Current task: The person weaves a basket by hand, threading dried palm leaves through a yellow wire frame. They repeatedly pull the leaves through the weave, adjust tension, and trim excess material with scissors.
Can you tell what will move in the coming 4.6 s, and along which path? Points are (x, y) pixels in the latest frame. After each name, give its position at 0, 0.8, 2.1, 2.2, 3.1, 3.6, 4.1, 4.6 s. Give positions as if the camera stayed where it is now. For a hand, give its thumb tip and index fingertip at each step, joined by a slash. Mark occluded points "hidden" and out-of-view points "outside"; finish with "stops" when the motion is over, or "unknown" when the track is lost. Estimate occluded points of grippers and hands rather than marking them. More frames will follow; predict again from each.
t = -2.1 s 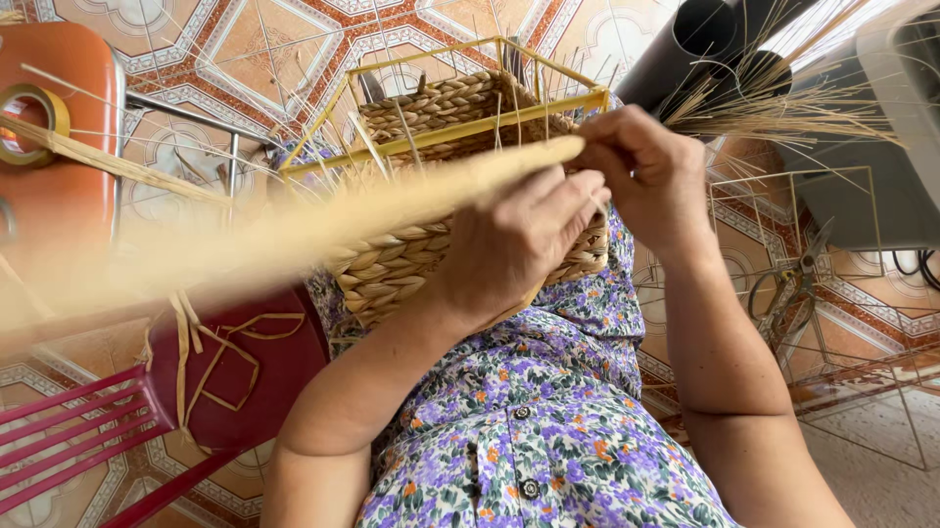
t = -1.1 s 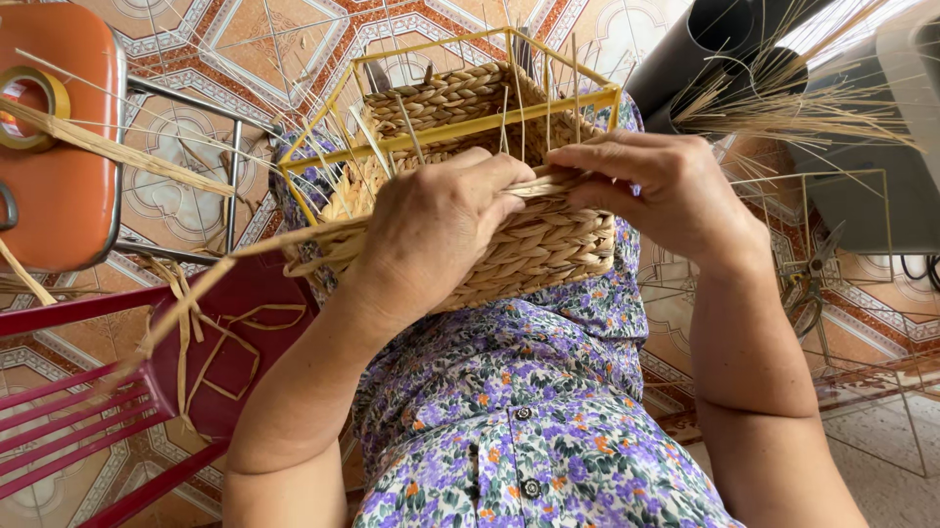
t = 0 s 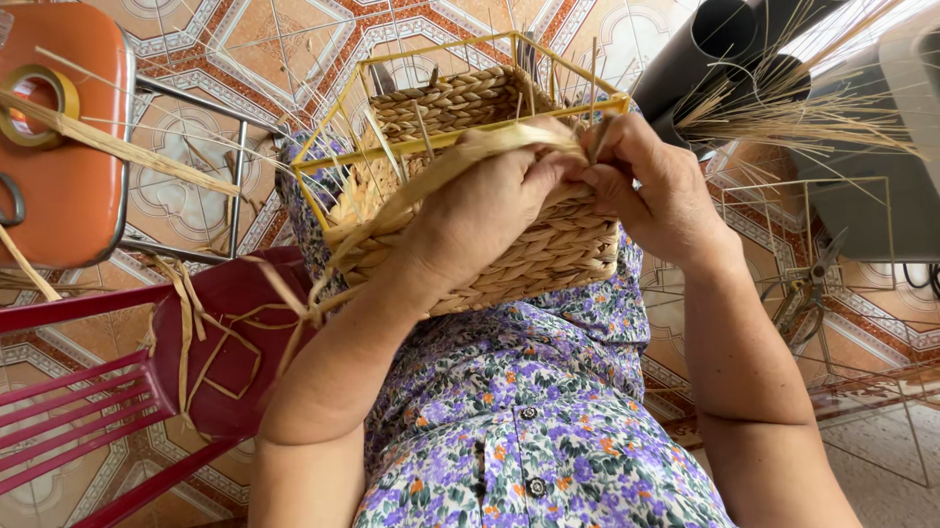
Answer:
long dried palm leaf strand: (316, 311) (367, 327) (279, 263) (279, 273) (279, 263) (247, 287) (290, 298) (295, 321)
dried palm leaf strand with kinked tip: (404, 198) (382, 255) (330, 291) (345, 311) (469, 244) (369, 328) (493, 342) (299, 254)
left hand: (571, 165)/(570, 151) (522, 218)/(545, 172) (544, 189)/(535, 163) (533, 188)/(528, 157) (452, 228)/(440, 201) (468, 206)/(476, 221) (523, 173)/(513, 174) (441, 216)/(439, 204)
right hand: (592, 162)/(608, 159) (583, 146)/(589, 135) (564, 156)/(568, 151) (563, 158)/(567, 152) (540, 158)/(554, 157) (520, 192)/(518, 173) (539, 175)/(548, 159) (521, 190)/(515, 186)

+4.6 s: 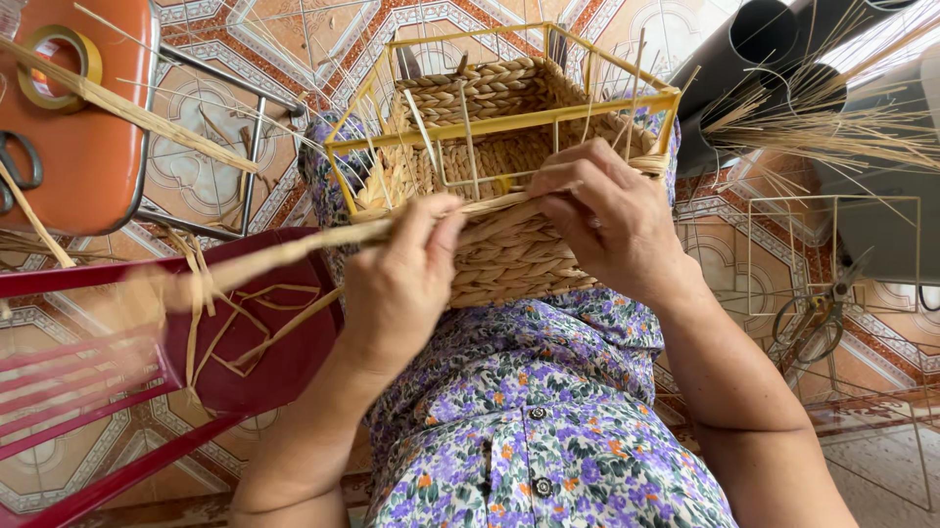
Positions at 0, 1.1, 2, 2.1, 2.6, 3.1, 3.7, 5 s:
woven basket with yellow wire frame: (499, 166) (500, 160) (504, 157) (506, 151) (523, 145) (529, 144) (534, 143) (533, 126)
long dried palm leaf strand: (301, 317) (361, 88) hidden hidden hidden hidden hidden (344, 307)
dried palm leaf strand with kinked tip: (308, 245) (338, 237) (501, 313) (524, 338) (482, 342) (540, 208) (527, 231) (527, 231)
left hand: (460, 214)/(458, 200) (488, 212)/(483, 206) (527, 201)/(514, 185) (529, 200)/(517, 185) (548, 212)/(542, 180) (547, 205)/(542, 172) (516, 209)/(507, 185) (450, 273)/(424, 209)
right hand: (548, 192)/(544, 187) (523, 184)/(530, 169) unknown

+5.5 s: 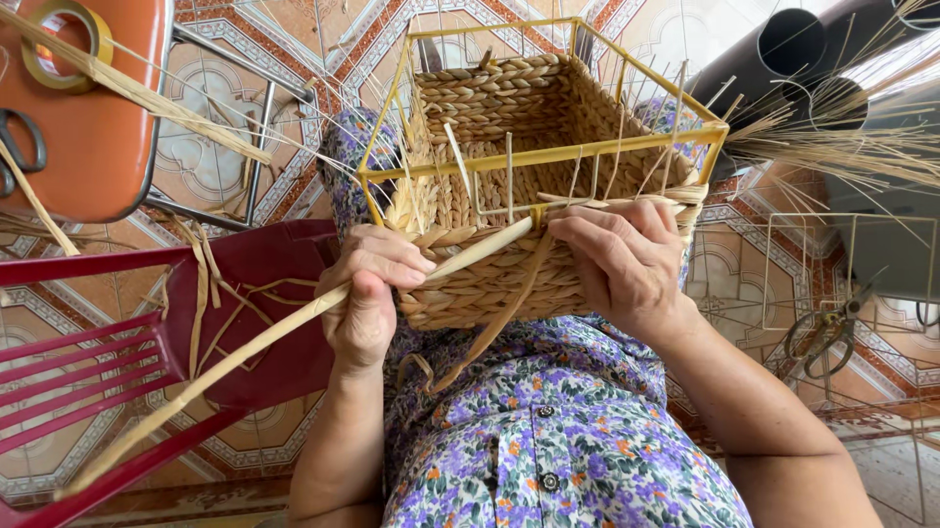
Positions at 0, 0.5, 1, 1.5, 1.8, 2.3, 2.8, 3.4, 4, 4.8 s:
woven basket with yellow wire frame: (536, 176) (544, 172) (548, 178) (553, 178) (554, 178) (557, 178) (559, 178) (562, 179) (562, 183) (564, 173)
long dried palm leaf strand: (294, 320) (305, 302) (211, 328) (283, 226) (314, 393) (273, 329) (245, 123) (264, 272) (308, 235) (292, 308)
dried palm leaf strand with kinked tip: (504, 312) (553, 245) (512, 260) (473, 274) (347, 264) (335, 252) (332, 275) (364, 276) (484, 240) (353, 132)
left hand: (367, 283)/(412, 283) (530, 336)/(520, 279) (422, 259)/(407, 231) (542, 203)/(536, 186) (492, 230)/(481, 218) (468, 239)/(480, 214) (508, 212)/(491, 207) (515, 235)/(510, 228) (457, 252)/(455, 232) (489, 188)/(477, 189)
right hand: (577, 241)/(563, 225) (631, 194)/(631, 166) (524, 219)/(524, 205) (560, 188)/(569, 179) (537, 218)/(529, 206) (545, 210)/(546, 199) (522, 206)/(531, 196) (526, 196)/(521, 190) (541, 188)/(553, 181) (514, 193)/(517, 179)

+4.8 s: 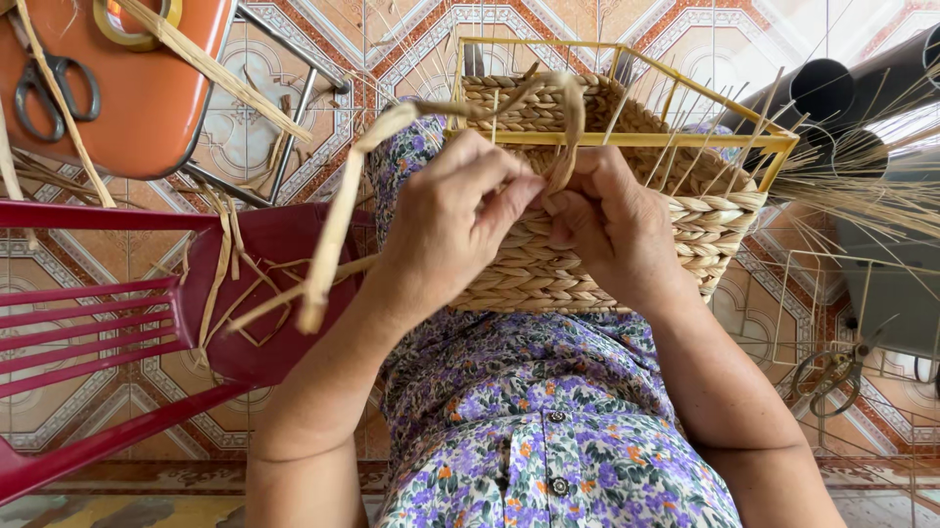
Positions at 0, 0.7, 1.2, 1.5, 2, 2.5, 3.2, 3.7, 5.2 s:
woven basket with yellow wire frame: (605, 179) (608, 180) (608, 184) (609, 184) (613, 183) (620, 181) (599, 189) (571, 195) (522, 193)
long dried palm leaf strand: (316, 285) (308, 372) (305, 98) (526, 97) (300, 214) (418, 224) (446, 272) (432, 278) (432, 278)
dried palm leaf strand with kinked tip: (404, 114) (388, 219) (303, 278) (379, 180) (477, 230) (439, 177) (382, 98) (482, 160) (368, 191)
left hand: (531, 185)/(517, 186) (488, 287)/(488, 209) (514, 213)/(485, 186) (522, 223)/(519, 214) (446, 235)/(424, 178) (380, 217)/(411, 229) (444, 183)/(460, 181) (402, 173)/(417, 180) (213, 276)/(220, 278)
right hand: (553, 193)/(559, 180) (544, 190)/(559, 186) (511, 202)/(516, 187) (531, 183)/(533, 173) (512, 195)/(515, 187) (479, 221)/(483, 197) (478, 208)/(472, 190) (603, 220)/(595, 218) (606, 223)/(601, 229)

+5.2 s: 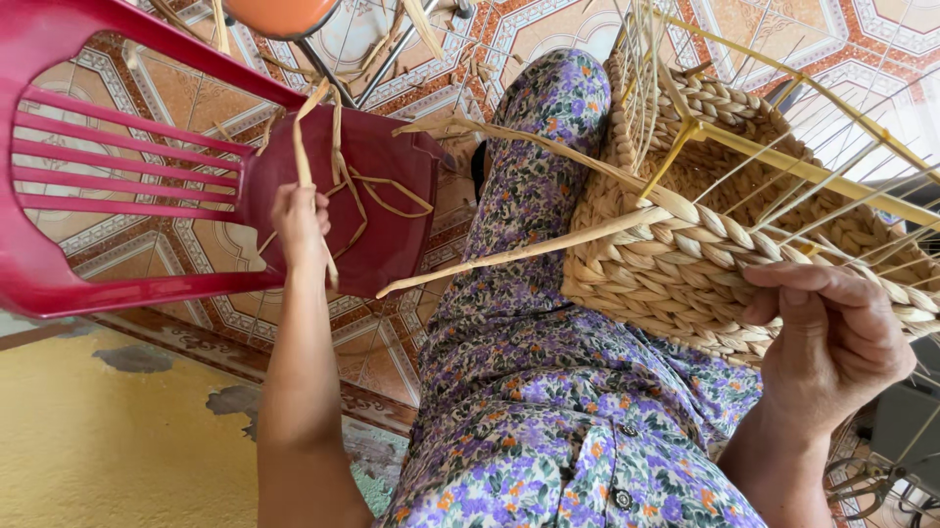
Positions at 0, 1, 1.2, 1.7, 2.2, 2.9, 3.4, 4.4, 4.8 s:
woven basket with yellow wire frame: (756, 213) (839, 254) (839, 254) (864, 233) (858, 227) (874, 226) (883, 222) (823, 181) (737, 179)
long dried palm leaf strand: (514, 254) (514, 254) (514, 254) (514, 254) (514, 254) (468, 327) (600, 203) (695, 377) (611, 335)
dried palm leaf strand with kinked tip: (521, 136) (521, 136) (521, 136) (489, 137) (585, 192) (687, 251) stops
short dried palm leaf strand: (304, 176) (502, 312) (478, 275) (647, 185) (646, 199) hidden hidden outside (900, 221)
left hand: (309, 163)/(314, 167) (496, 343)/(504, 281) (495, 253)/(526, 226) (616, 194)/(636, 169) (649, 199)/(651, 186) (641, 274)/(659, 174) (647, 207)/(656, 177) outside (520, 128)/(508, 105)
right hand: (799, 274)/(792, 278) (499, 345)/(518, 338) (606, 295)/(615, 278) (687, 196)/(706, 186) (695, 192)/(709, 184) (702, 210)/(705, 196) (706, 211)/(715, 200) outside (922, 266)/(932, 249)

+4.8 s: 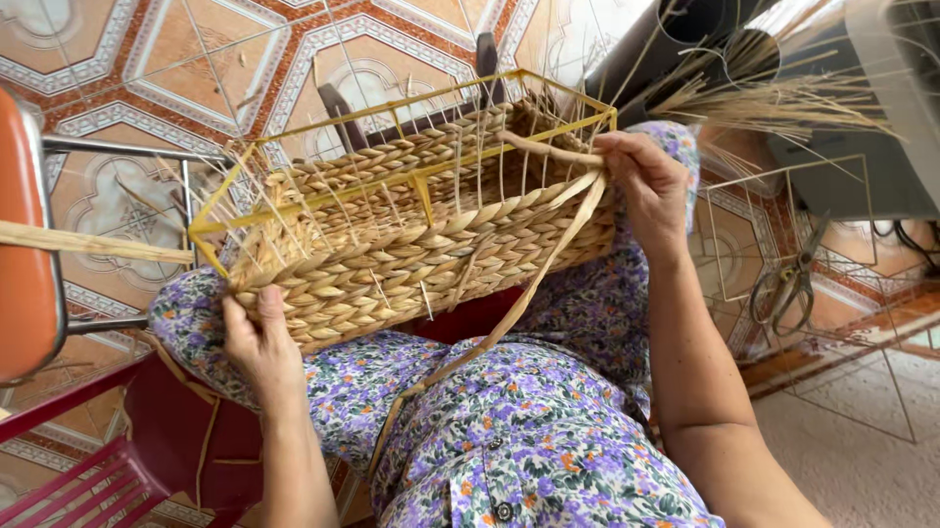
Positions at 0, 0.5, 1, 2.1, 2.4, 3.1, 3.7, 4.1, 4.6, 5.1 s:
woven basket with yellow wire frame: (419, 217) (402, 208) (404, 195) (407, 193) (408, 192) (406, 190) (410, 187) (424, 181) (423, 174) (436, 166)
long dried palm leaf strand: (507, 323) (493, 307) (513, 295) (549, 150) (365, 201) (347, 255) (358, 255) (397, 227) (393, 226) (360, 241)
short dried palm leaf strand: (551, 150) (510, 163) (585, 140) hidden hidden (478, 298) (478, 298) (568, 150) (614, 143) (614, 143)
left hand: (266, 287)/(252, 272) (448, 263)/(456, 249) (595, 148)/(590, 132) (532, 167)/(538, 155) (554, 158)/(529, 141) (529, 146)/(551, 128) (488, 170)/(480, 164) (551, 178)/(528, 161) (533, 160)/(521, 159) (467, 153)/(453, 158)
right hand: (607, 152)/(601, 137) (577, 153)/(582, 142) (584, 131)/(585, 128) (580, 142)/(577, 122) (548, 141)/(551, 130) (558, 131)/(550, 127) (674, 90)/(665, 89) (647, 115)/(636, 107) (628, 113)/(620, 106) (625, 116)/(616, 106)

